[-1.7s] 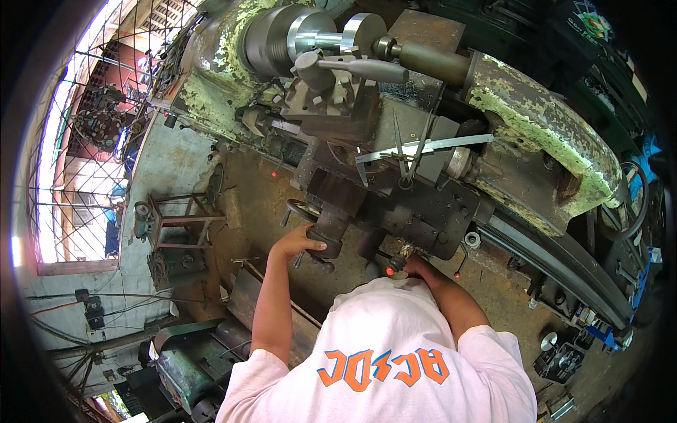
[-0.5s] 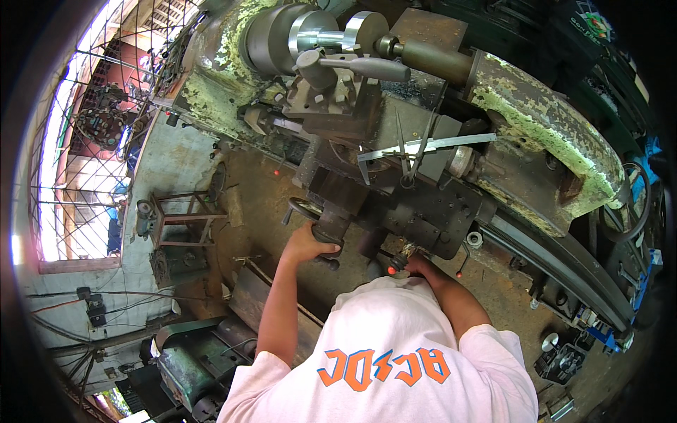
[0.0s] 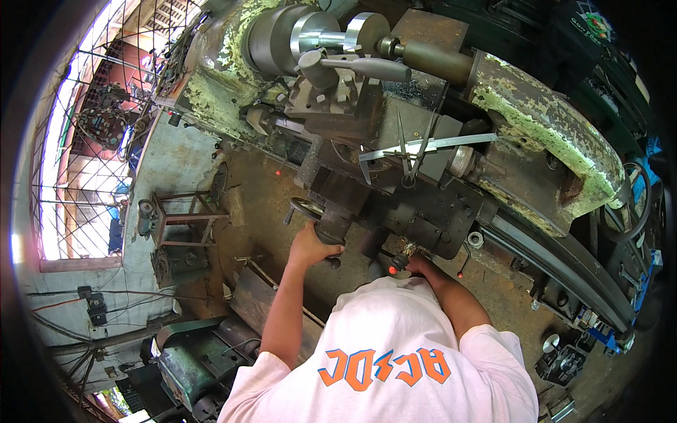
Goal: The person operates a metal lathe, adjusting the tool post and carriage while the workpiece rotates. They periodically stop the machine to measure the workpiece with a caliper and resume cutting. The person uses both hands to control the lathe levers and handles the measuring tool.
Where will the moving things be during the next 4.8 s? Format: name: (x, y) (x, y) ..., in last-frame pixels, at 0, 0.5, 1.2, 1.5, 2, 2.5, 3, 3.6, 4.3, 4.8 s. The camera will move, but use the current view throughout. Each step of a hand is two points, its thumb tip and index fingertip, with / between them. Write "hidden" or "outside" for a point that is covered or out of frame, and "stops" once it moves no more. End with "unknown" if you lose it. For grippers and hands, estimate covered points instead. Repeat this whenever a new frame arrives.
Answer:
right hand: (403, 273)/(404, 264) (404, 274)/(402, 262) (402, 273)/(403, 263) (401, 273)/(402, 262) (396, 268)/(398, 262) (411, 281)/(422, 269) (608, 166)/(612, 157) (599, 126)/(606, 127) stops

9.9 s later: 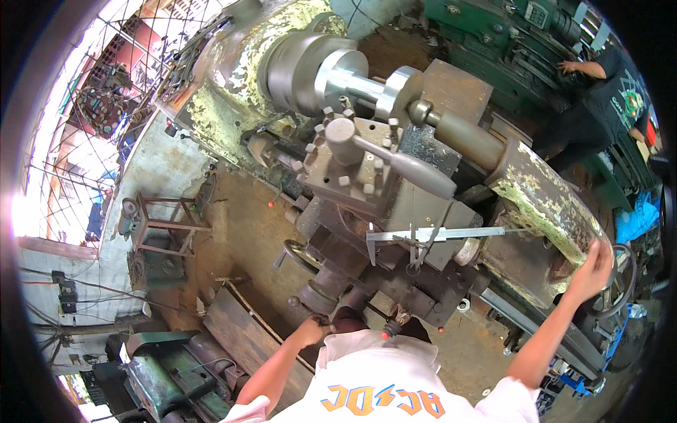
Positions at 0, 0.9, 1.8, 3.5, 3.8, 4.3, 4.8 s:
cross-slide dial with crank handle: (316, 299) (329, 304) (332, 306) (314, 297) (315, 297) (321, 294) (321, 293)
left hand: (328, 329)/(330, 325) (302, 247)/(303, 256) (294, 239)/(288, 242) (310, 301)/(315, 283) (310, 302)/(313, 282) (322, 304)/(318, 280) (326, 304)/(314, 277)
right hand: (593, 244)/(600, 241) (312, 304)/(360, 301) (318, 307)/(359, 300) (382, 309)/(385, 311) (389, 311)/(393, 312) (463, 348)/(464, 336) (584, 164)/(594, 169)

